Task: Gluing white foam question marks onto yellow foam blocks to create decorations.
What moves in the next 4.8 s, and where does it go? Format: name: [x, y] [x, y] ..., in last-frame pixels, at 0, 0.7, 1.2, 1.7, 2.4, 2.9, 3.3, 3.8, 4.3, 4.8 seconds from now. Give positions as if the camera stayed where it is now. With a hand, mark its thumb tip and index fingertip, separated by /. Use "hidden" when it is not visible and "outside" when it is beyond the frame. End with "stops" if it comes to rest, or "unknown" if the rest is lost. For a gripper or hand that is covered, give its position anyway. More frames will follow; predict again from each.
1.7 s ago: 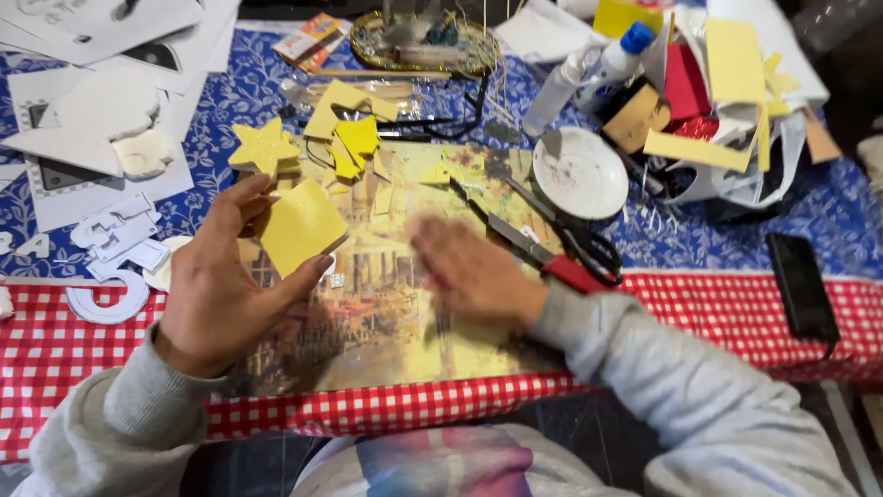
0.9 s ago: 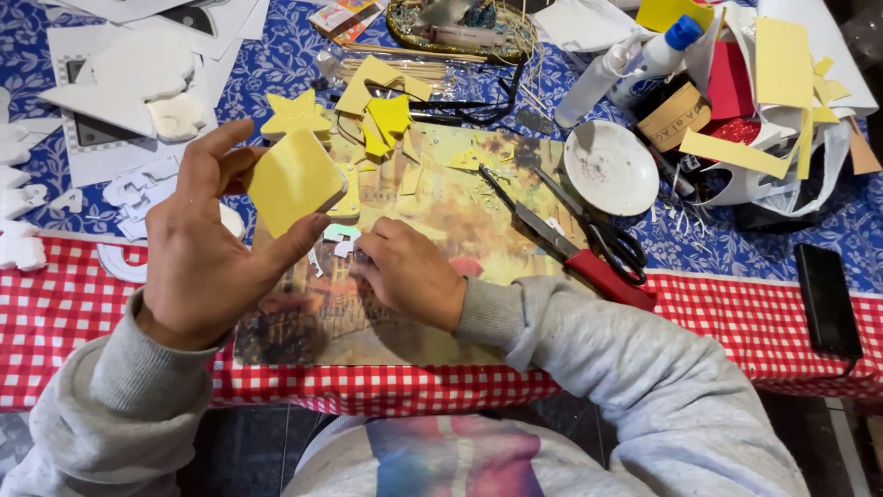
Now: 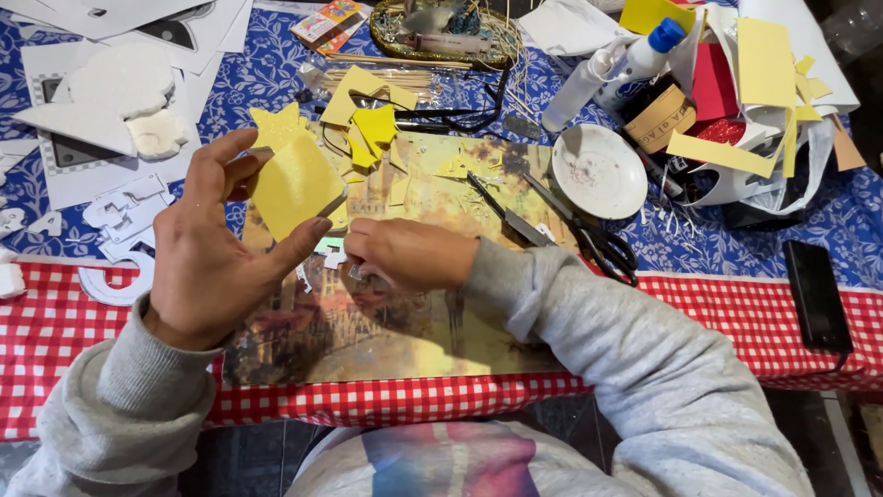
plain yellow foam block: [294, 185] [286, 189] [285, 189] [281, 187] [294, 186] [280, 198] [265, 198] [274, 198] [281, 201] [452, 279]
white foam question mark: [330, 248] [330, 248] [330, 248] [330, 248] [332, 243] [348, 265] [362, 282] [362, 287] [398, 275] [485, 229]
small white paper square: [357, 273] hidden hidden [388, 229] stops
left hand: [321, 225]/[246, 133] [312, 226]/[238, 137] [313, 227]/[237, 136] [308, 227]/[232, 134] [319, 225]/[244, 131] [307, 236]/[229, 142] [297, 234]/[211, 141] [301, 233]/[219, 141] [309, 235]/[232, 144] [453, 316]/[458, 234]
right hand: [365, 276]/[360, 262] [381, 224]/[388, 209] [385, 235]/[381, 232] [285, 281]/[290, 282] [337, 263]/[337, 256] [327, 273]/[323, 255] [370, 293]/[363, 283] [370, 296]/[368, 275] [398, 289]/[406, 271] [478, 231]/[467, 222]

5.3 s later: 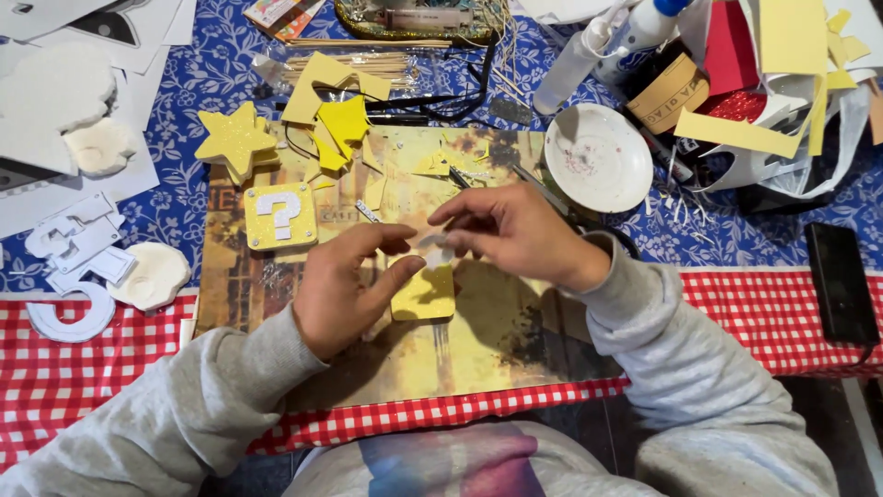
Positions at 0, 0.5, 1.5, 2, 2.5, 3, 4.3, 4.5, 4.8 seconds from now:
white foam question mark: [433, 248] [425, 261] [422, 260] [413, 242] [413, 255] [415, 266] [415, 284] [414, 285] [421, 283]
clear glue bottle: [571, 69] [571, 69] [571, 69] [576, 77] [522, 89] [548, 192] [465, 233] [464, 235] [534, 162]
left hand: [419, 271]/[410, 232] [426, 301]/[420, 273] [414, 291]/[416, 263] [401, 263]/[411, 245] [397, 277]/[407, 260] [391, 293]/[427, 244] [405, 320]/[421, 261] [407, 321]/[420, 263] [413, 312]/[425, 259]
right hand: [449, 241]/[435, 223] [436, 256]/[438, 239] [520, 171]/[504, 174] [548, 93]/[585, 66] [569, 100]/[569, 79] [511, 230]/[526, 156] [433, 279]/[428, 246] [433, 279]/[428, 247] [546, 152]/[508, 101]

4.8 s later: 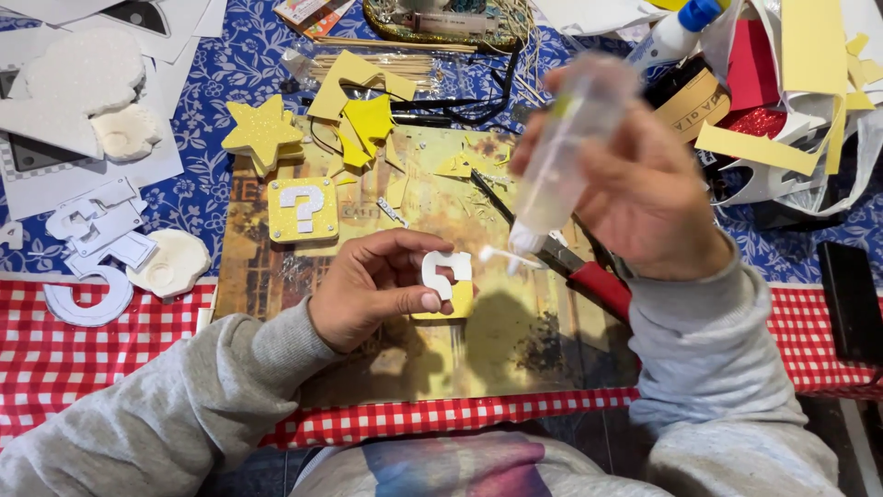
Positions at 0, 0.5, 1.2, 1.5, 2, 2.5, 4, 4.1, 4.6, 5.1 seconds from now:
clear glue bottle: [568, 152] [627, 245] [599, 222] [592, 244] [598, 233] [581, 229] [597, 233] [595, 234] [619, 222] [599, 227]
right hand: [584, 142]/[545, 91] [665, 307]/[595, 192] [595, 288]/[566, 169] [556, 310]/[546, 221] [569, 291]/[558, 207] [545, 303]/[537, 182] [564, 295]/[562, 195] [557, 305]/[551, 204] [571, 291]/[562, 209] [563, 300]/[548, 179]

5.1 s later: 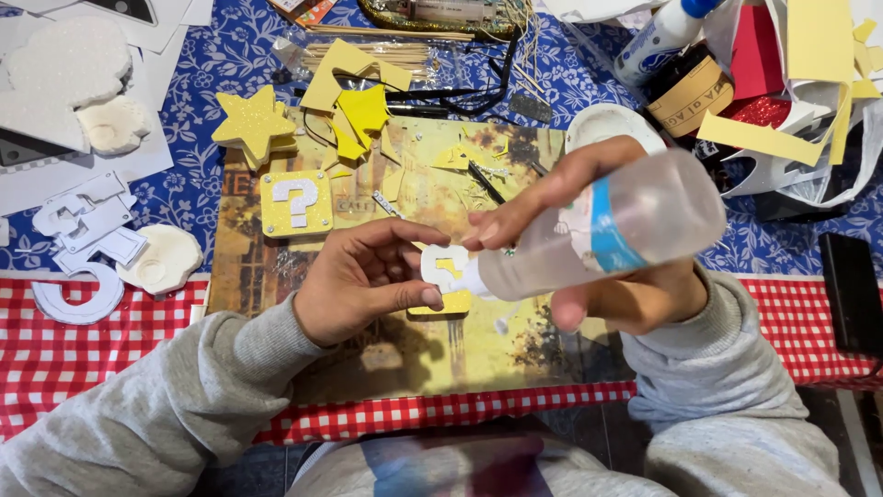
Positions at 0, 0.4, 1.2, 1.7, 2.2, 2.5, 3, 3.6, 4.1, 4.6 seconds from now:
clear glue bottle: [596, 229] [592, 249] [576, 249] [568, 253] [554, 257] [553, 257] [555, 229] [576, 217] [598, 210] [596, 199]
left hand: [430, 296]/[444, 243] [431, 296]/[445, 244] [432, 299]/[443, 246] [433, 303]/[447, 250] [434, 307]/[447, 254] [437, 308]/[450, 259] [436, 310]/[452, 264] [435, 308]/[450, 256] [427, 301]/[441, 249] [429, 304]/[449, 246]
right hand: [559, 304]/[544, 177] [547, 313]/[546, 225] [523, 311]/[526, 231] [513, 318]/[514, 231] [501, 320]/[502, 235] [502, 318]/[504, 230] [505, 290]/[516, 205] [519, 275]/[526, 195] [544, 276]/[552, 197] [549, 252]/[551, 181]

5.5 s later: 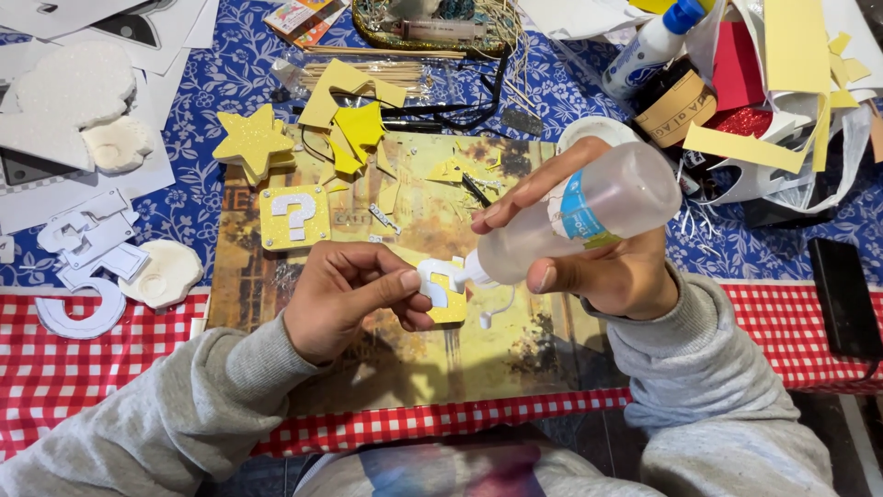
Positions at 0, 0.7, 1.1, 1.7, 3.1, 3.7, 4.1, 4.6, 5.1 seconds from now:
clear glue bottle: [574, 215] [575, 198] [570, 206] [566, 211] [571, 216] [583, 205] [577, 223] [574, 222] [571, 238]
right hand: [533, 271]/[527, 198] [544, 252]/[535, 179] [527, 267]/[525, 194] [522, 272]/[519, 199] [535, 276]/[531, 202] [551, 260]/[545, 188] [536, 284]/[539, 211] [530, 278]/[539, 210] [539, 300]/[528, 224]

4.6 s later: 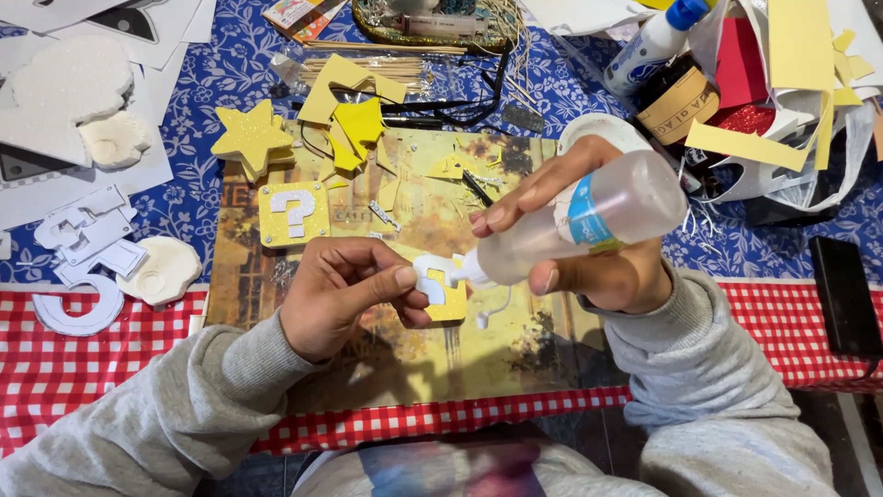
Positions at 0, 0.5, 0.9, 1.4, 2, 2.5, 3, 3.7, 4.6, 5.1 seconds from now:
white foam question mark: [433, 275] [435, 273] [437, 275] [440, 280] [432, 264] [424, 253] [424, 249] [428, 259] [445, 309] [442, 266]
clear glue bottle: [577, 220] [574, 236] [606, 187] [586, 201] [560, 266] [602, 207] [554, 113] [605, 62] [583, 88] [583, 88]
left hand: [402, 272]/[411, 283] [402, 273]/[412, 285] [404, 274]/[411, 287] [409, 280]/[418, 291] [405, 267]/[407, 281] [396, 256]/[397, 269] [395, 253]/[397, 268] [396, 257]/[404, 266] [422, 294]/[425, 310] [412, 271]/[429, 291]
right hand: [532, 277]/[542, 208] [541, 298]/[530, 222] [586, 234]/[560, 165] [555, 256]/[546, 178] [525, 326]/[521, 232] [681, 197]/[569, 173] [573, 98]/[561, 92] [557, 94]/[561, 83] [444, 287]/[441, 277] [470, 268]/[471, 265]

